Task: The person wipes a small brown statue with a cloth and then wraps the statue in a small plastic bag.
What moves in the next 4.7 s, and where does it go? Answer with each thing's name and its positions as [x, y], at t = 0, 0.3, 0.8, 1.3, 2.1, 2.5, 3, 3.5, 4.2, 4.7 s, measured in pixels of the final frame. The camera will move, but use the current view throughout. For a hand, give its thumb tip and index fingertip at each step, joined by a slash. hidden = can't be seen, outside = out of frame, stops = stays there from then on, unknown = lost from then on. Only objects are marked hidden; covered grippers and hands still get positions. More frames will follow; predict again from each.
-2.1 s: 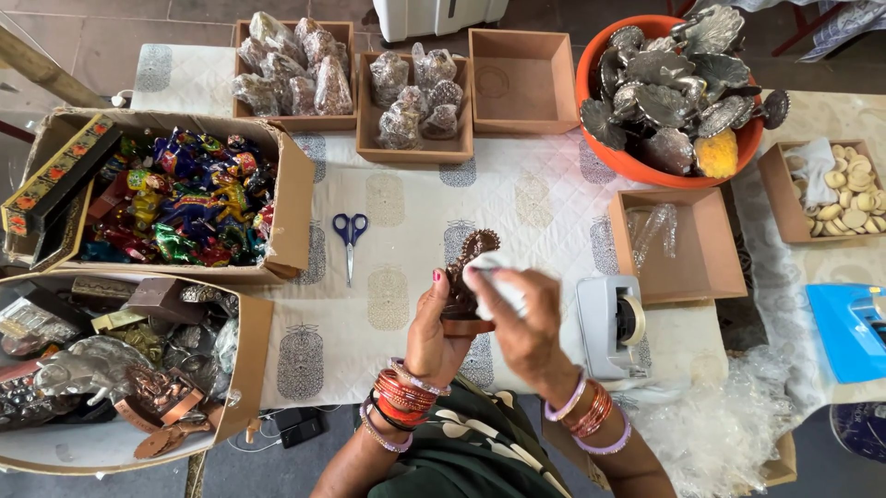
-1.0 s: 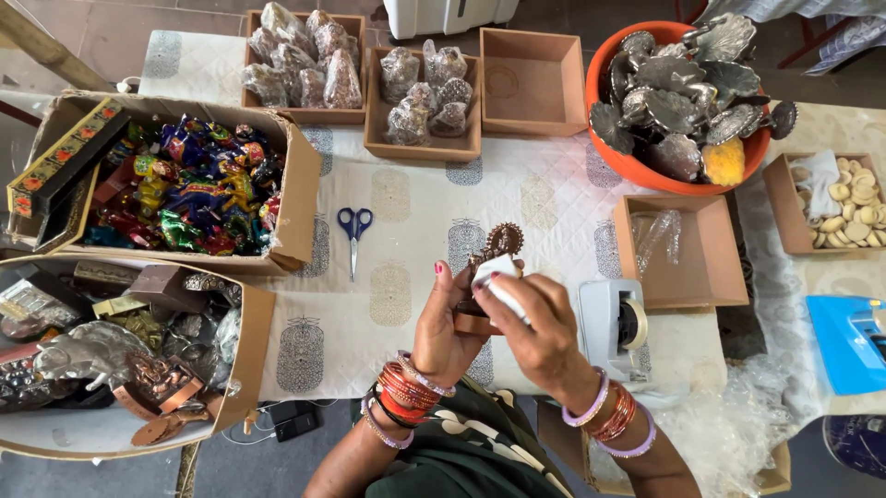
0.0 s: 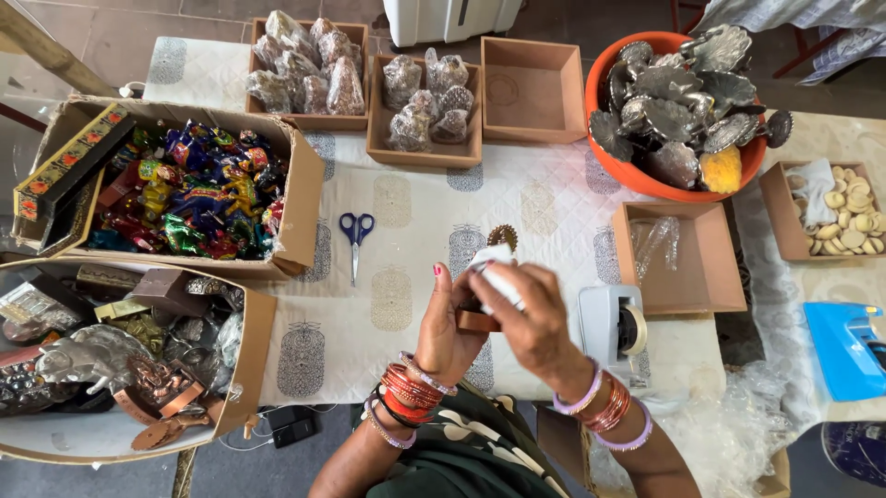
small brown statue: [475, 284] [473, 280] [460, 265] [462, 263] [473, 265] [472, 268] [471, 268] [473, 268] [473, 268] [466, 255]
white cloth: [496, 273] [488, 268] [485, 275] [494, 264] [499, 250] [492, 255] [495, 258] [497, 259] [496, 258] [475, 287]
left hand: [434, 267]/[496, 260] [431, 266]/[487, 255] [417, 252]/[480, 244] [419, 251]/[470, 248] [442, 260]/[470, 262] [446, 263]/[471, 263] [449, 265]/[475, 266] [453, 264]/[480, 267] [447, 263]/[473, 264] [439, 261]/[461, 257]
right hand: [494, 286]/[479, 268] [484, 283]/[470, 260] [491, 294]/[464, 274] [504, 280]/[484, 259] [492, 269]/[482, 255] [492, 271]/[482, 258] [495, 274]/[484, 262] [492, 274]/[483, 265] [505, 274]/[487, 255] [490, 298]/[464, 283]

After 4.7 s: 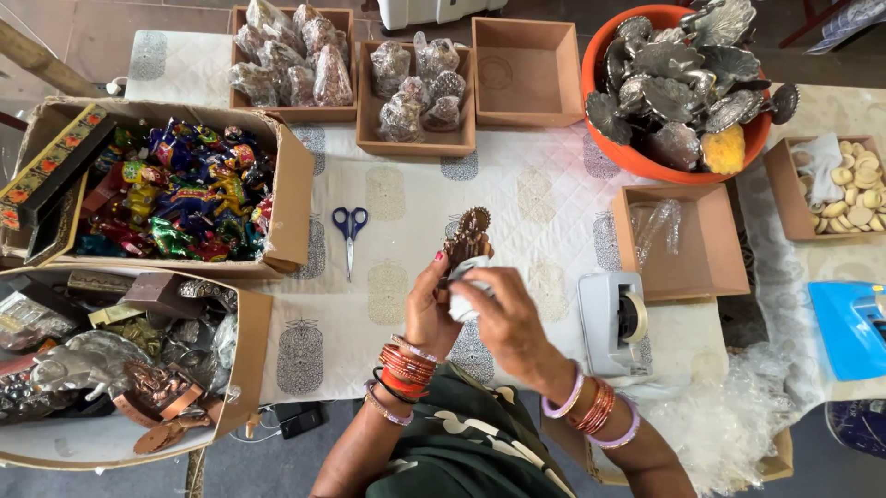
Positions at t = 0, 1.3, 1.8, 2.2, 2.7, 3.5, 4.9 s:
small brown statue: [462, 253] [471, 268] [465, 271] [467, 269] [464, 266] [473, 268] [425, 273]
white cloth: [471, 286] [502, 257] [496, 266] [496, 248] [482, 268] [527, 252] [509, 268]
left hand: [435, 260]/[457, 255] [439, 264]/[467, 259] [442, 267]/[467, 263] [439, 264]/[467, 262] [439, 262]/[468, 265] [441, 264]/[474, 252] [404, 276]/[407, 262]
right hand: [487, 298]/[459, 283] [514, 266]/[498, 251] [500, 279]/[489, 265] [497, 276]/[486, 261] [482, 294]/[476, 284] [521, 246]/[517, 230] [605, 413]/[613, 420]

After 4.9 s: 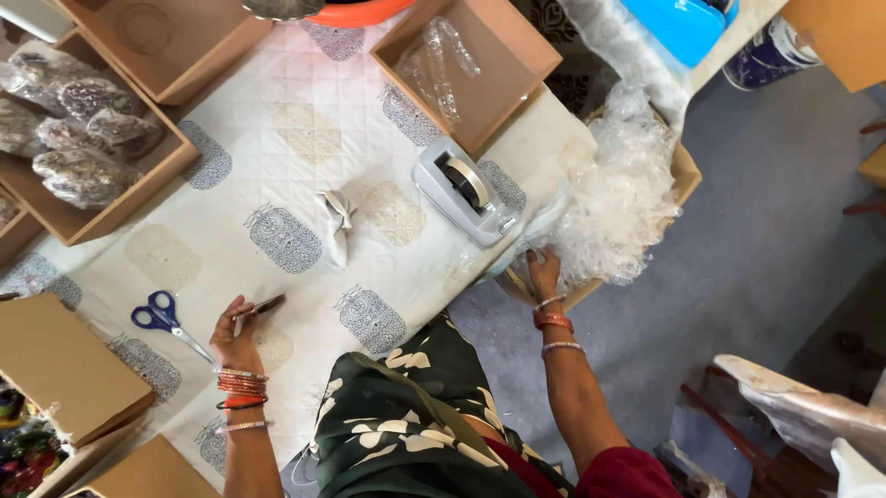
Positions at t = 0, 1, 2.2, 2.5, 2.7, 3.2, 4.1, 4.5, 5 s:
small brown statue: [257, 308] [251, 283] [215, 316] stops
small clear plastic bag: hidden [603, 242] [276, 289] [269, 314] [266, 314] [233, 311] [258, 332] [289, 361] [299, 366]
left hand: [254, 315]/[244, 302] [258, 307]/[231, 297] [250, 286]/[216, 283] [193, 316]/[167, 325] [189, 312]/[156, 330] [130, 329]/[128, 334] [178, 349]/[147, 338] [214, 350]/[214, 334] [231, 360]/[153, 335]
right hand: [528, 249]/[540, 247] [652, 253]/[638, 245] [295, 273]/[270, 260] [320, 259]/[316, 241] [314, 250]/[310, 237] [305, 263]/[292, 246] [277, 254]/[273, 253] [273, 264]/[272, 259] [261, 305]/[255, 294]

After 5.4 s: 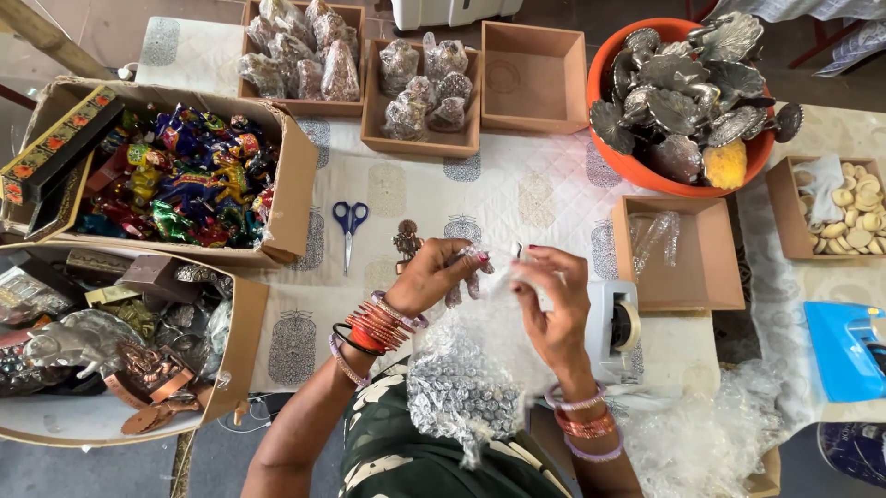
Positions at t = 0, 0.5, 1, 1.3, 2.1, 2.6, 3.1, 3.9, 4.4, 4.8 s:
small clear plastic bag: [471, 353] [463, 352] [470, 357] [474, 345] [494, 313] [472, 300] [461, 272] [486, 311] [430, 268] [430, 284]
left hand: [482, 260]/[486, 273] [485, 261]/[489, 271] [488, 258]/[490, 272] [491, 257]/[492, 273] [465, 237]/[471, 237] [455, 244]/[456, 253] [439, 243]/[437, 253] [464, 261]/[468, 267] [377, 235]/[377, 242] [428, 259]/[421, 253]
right hand: [516, 279]/[517, 267] [488, 309]/[490, 297] [499, 320]/[495, 320] [501, 326]/[496, 332] [598, 355]/[604, 354] [561, 384]/[560, 380] [563, 379]/[570, 375] [500, 322]/[518, 281] [479, 277]/[469, 277] [445, 295]/[483, 243]

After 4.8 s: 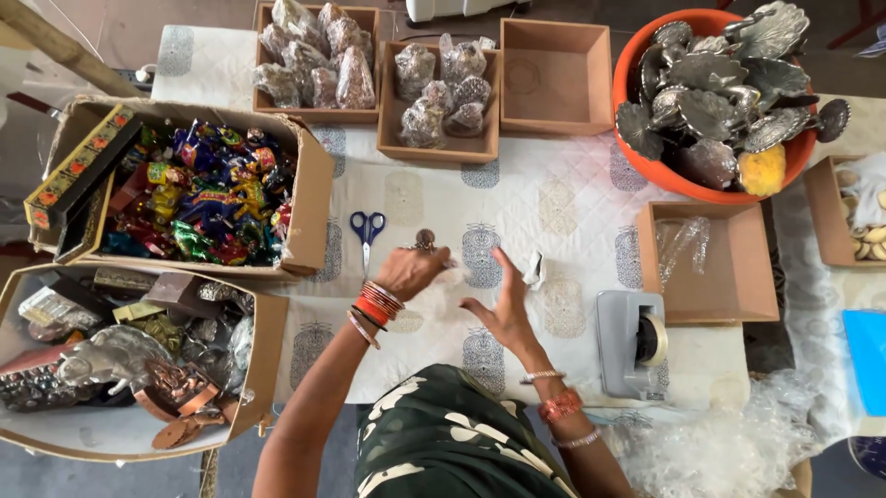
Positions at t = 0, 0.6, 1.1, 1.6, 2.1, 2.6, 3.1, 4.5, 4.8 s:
small brown statue: [425, 249] [425, 249] [425, 249] [423, 249] [425, 252] [436, 243] [468, 260] [500, 322] [492, 321]
small clear plastic bag: [446, 288] [431, 286] [427, 258] [427, 250] [437, 251] [425, 241] [449, 253] [496, 334] [488, 332]
left hand: [443, 263]/[436, 256] [408, 256]/[398, 248] [396, 237]/[379, 216] [418, 266]/[407, 242] [413, 258]/[409, 239] [428, 304]/[435, 300] [448, 296]/[443, 267] [458, 354]/[471, 319] [436, 331]/[474, 310]
right hand: [461, 301]/[499, 249] [462, 250]/[463, 255] [460, 238]/[479, 217] [442, 264]/[443, 237] [446, 281]/[441, 269] [444, 279]/[450, 262] [467, 308]/[481, 288] [546, 250]/[549, 262] [529, 263]/[545, 256]

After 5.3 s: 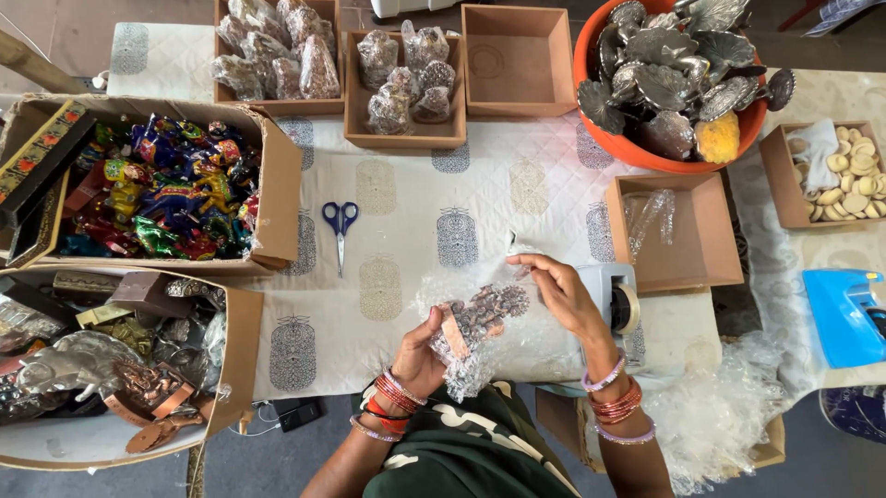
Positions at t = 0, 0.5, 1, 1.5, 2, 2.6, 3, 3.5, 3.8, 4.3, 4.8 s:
small brown statue: [480, 315] [480, 326] [489, 320] [484, 326] [476, 327] [465, 288] [456, 270] [474, 310] [482, 313] [444, 323] [461, 279]
small clear plastic bag: [478, 325] [469, 329] [478, 323] [478, 330] [472, 327] [474, 292] [487, 272] [512, 316] [513, 323] [408, 334] [431, 274]
left hand: [431, 307]/[462, 306] [448, 314]/[469, 303] [455, 323]/[470, 305] [468, 330]/[472, 303] [446, 323]/[445, 304] [435, 298]/[436, 287] [423, 287]/[424, 285] [449, 310]/[459, 303] [449, 314]/[465, 305] [440, 324]/[458, 317] [444, 314]/[458, 300]
right hand: [533, 270]/[510, 263] [494, 372]/[480, 284] [500, 359]/[499, 288] [494, 365]/[494, 294] [489, 363]/[490, 295] [482, 341]/[504, 276] [473, 338]/[469, 314] [476, 332]/[478, 311] [498, 329]/[498, 289] [458, 342]/[465, 274] [462, 304]/[479, 272]

